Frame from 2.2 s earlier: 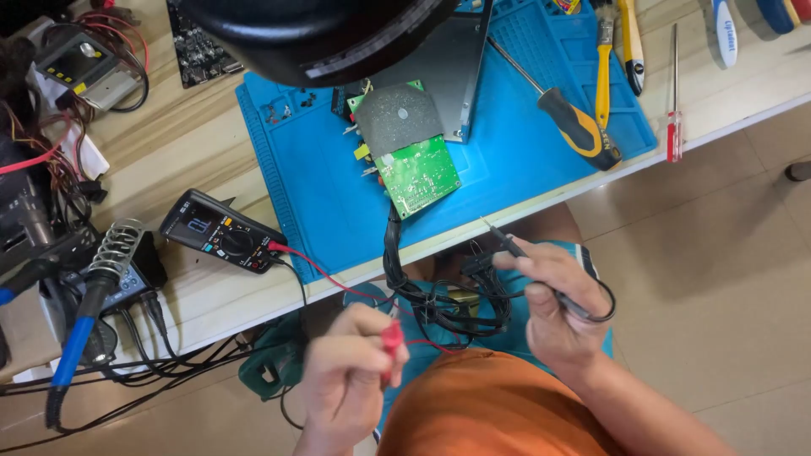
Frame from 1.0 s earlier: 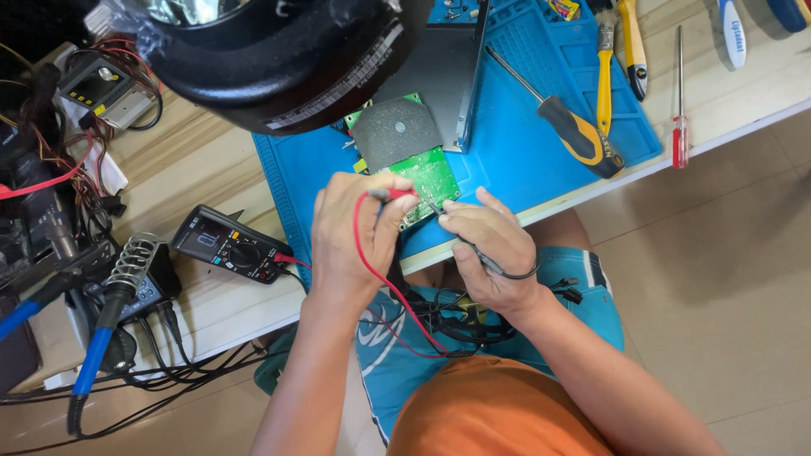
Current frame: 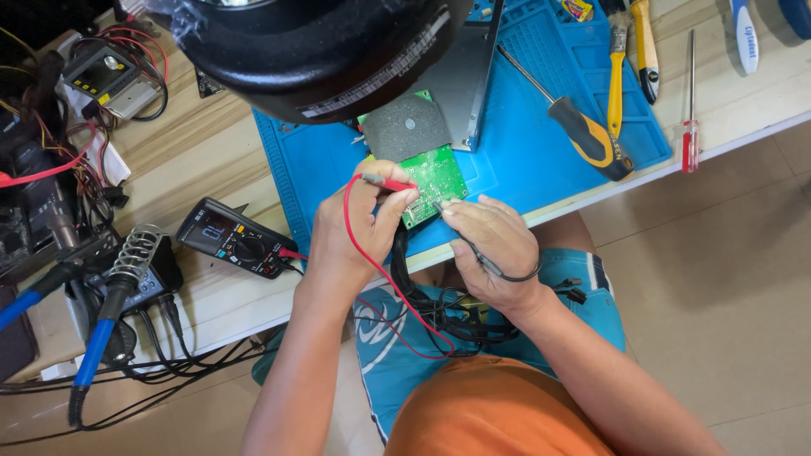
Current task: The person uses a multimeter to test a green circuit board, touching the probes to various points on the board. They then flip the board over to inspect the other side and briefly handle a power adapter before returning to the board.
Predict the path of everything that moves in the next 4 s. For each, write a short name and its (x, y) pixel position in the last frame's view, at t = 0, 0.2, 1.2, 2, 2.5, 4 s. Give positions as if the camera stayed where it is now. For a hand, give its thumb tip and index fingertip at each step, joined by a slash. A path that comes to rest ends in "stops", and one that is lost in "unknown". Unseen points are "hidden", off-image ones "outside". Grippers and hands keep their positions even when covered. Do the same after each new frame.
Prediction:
red multimeter probe: (393, 185) (392, 184) (393, 187) (395, 186) (395, 182) (400, 151)
left hand: (413, 189)/(404, 177) (411, 189)/(404, 176) (409, 194)/(401, 183) (408, 193)/(399, 177) (414, 192)/(402, 182) (416, 164)/(416, 155)

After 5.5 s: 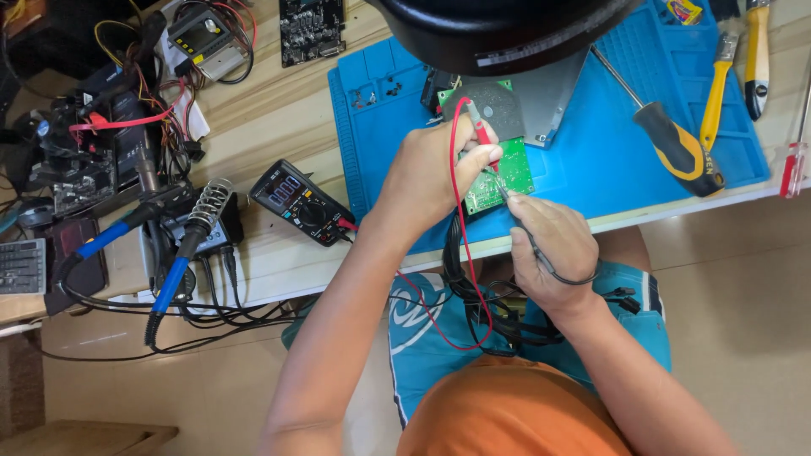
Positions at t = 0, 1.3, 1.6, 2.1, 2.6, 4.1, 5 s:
left hand: (500, 148)/(495, 140) (500, 147)/(486, 154) (501, 145)/(485, 153) (500, 144)/(485, 151) (499, 144)/(488, 149) (498, 154)/(489, 144) (496, 151)/(494, 139)

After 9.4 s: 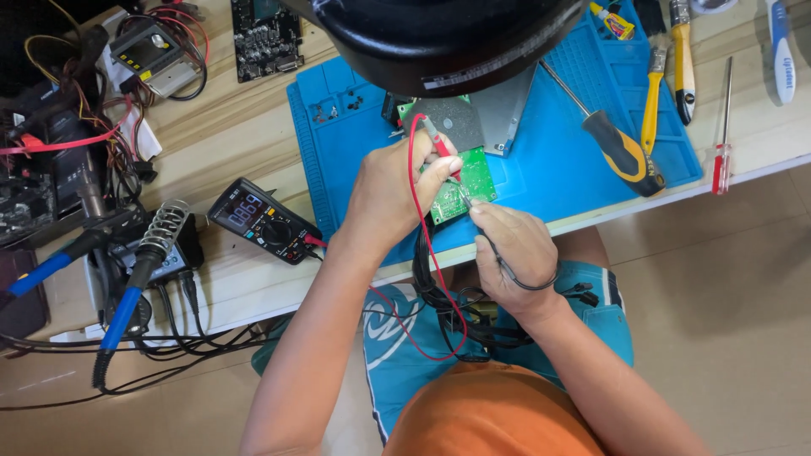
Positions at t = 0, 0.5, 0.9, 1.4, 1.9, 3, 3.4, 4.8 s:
red multimeter probe: (441, 147) (441, 146) (440, 145) (440, 146) (439, 147) (427, 160) stops
left hand: (454, 159)/(451, 153) (452, 160)/(451, 153) (453, 161)/(450, 154) (453, 161)/(450, 152) (455, 163)/(452, 153) (445, 167)/(446, 162) (439, 172)/(443, 166) (446, 165)/(447, 155)

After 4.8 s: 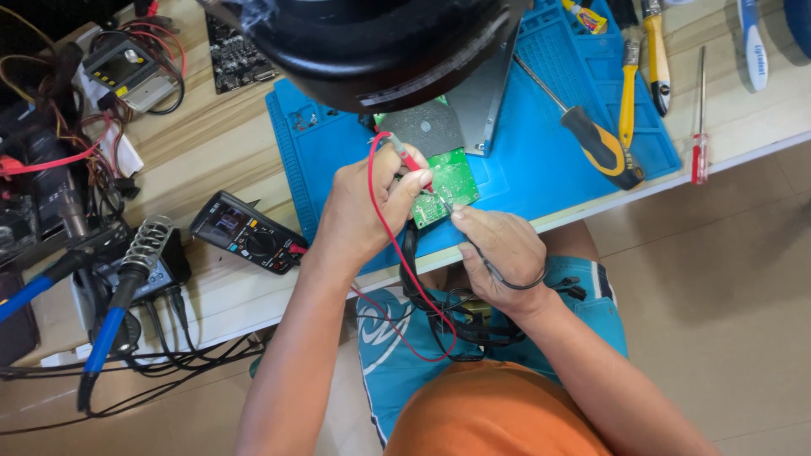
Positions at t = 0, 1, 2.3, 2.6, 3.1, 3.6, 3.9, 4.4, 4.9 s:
red multimeter probe: (409, 162) (414, 160) (413, 158) (414, 157) (409, 168) (342, 334) (423, 418) outside (120, 377)
black multimeter probe: (471, 242) (472, 242) (468, 241) (468, 240) (481, 240) (611, 366) (580, 424) outside (175, 451)
left hand: (424, 168)/(424, 159) (421, 170)/(423, 157) (426, 168)/(423, 155) (426, 167)/(424, 154) (422, 174)/(423, 162) (356, 344)/(368, 334) (447, 422)/(460, 407) outside (99, 371)/(126, 380)
right hand: (462, 244)/(450, 217) (459, 243)/(449, 215) (459, 244)/(449, 214) (458, 244)/(448, 214) (475, 243)/(463, 215) (601, 352)/(572, 360) (558, 431)/(584, 442) outside (503, 417)/(497, 426)

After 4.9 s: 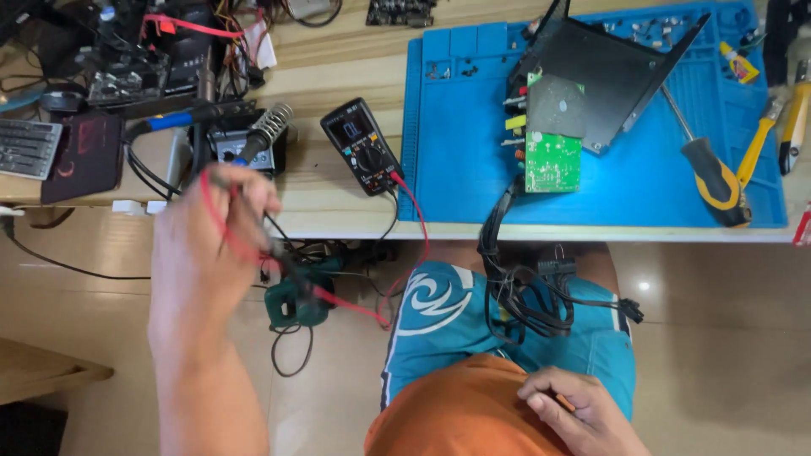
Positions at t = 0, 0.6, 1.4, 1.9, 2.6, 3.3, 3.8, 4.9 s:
red multimeter probe: (241, 209) (315, 141) (395, 66) (341, 73) stops
black multimeter probe: (294, 271) (328, 70) (358, 67) (380, 65) stops
left hand: (252, 183)/(263, 204) (273, 42)/(258, 38) (417, 61)/(415, 67) (540, 163)/(509, 131) (512, 170)/(495, 139) (516, 169)/(505, 150) (523, 181)/(508, 155) (524, 191)/(506, 166)
right hand: (531, 391)/(517, 401) (533, 363)/(523, 369) (589, 277)/(576, 284) (581, 178)/(588, 158) (581, 176)/(592, 149) (573, 183)/(593, 143) stops

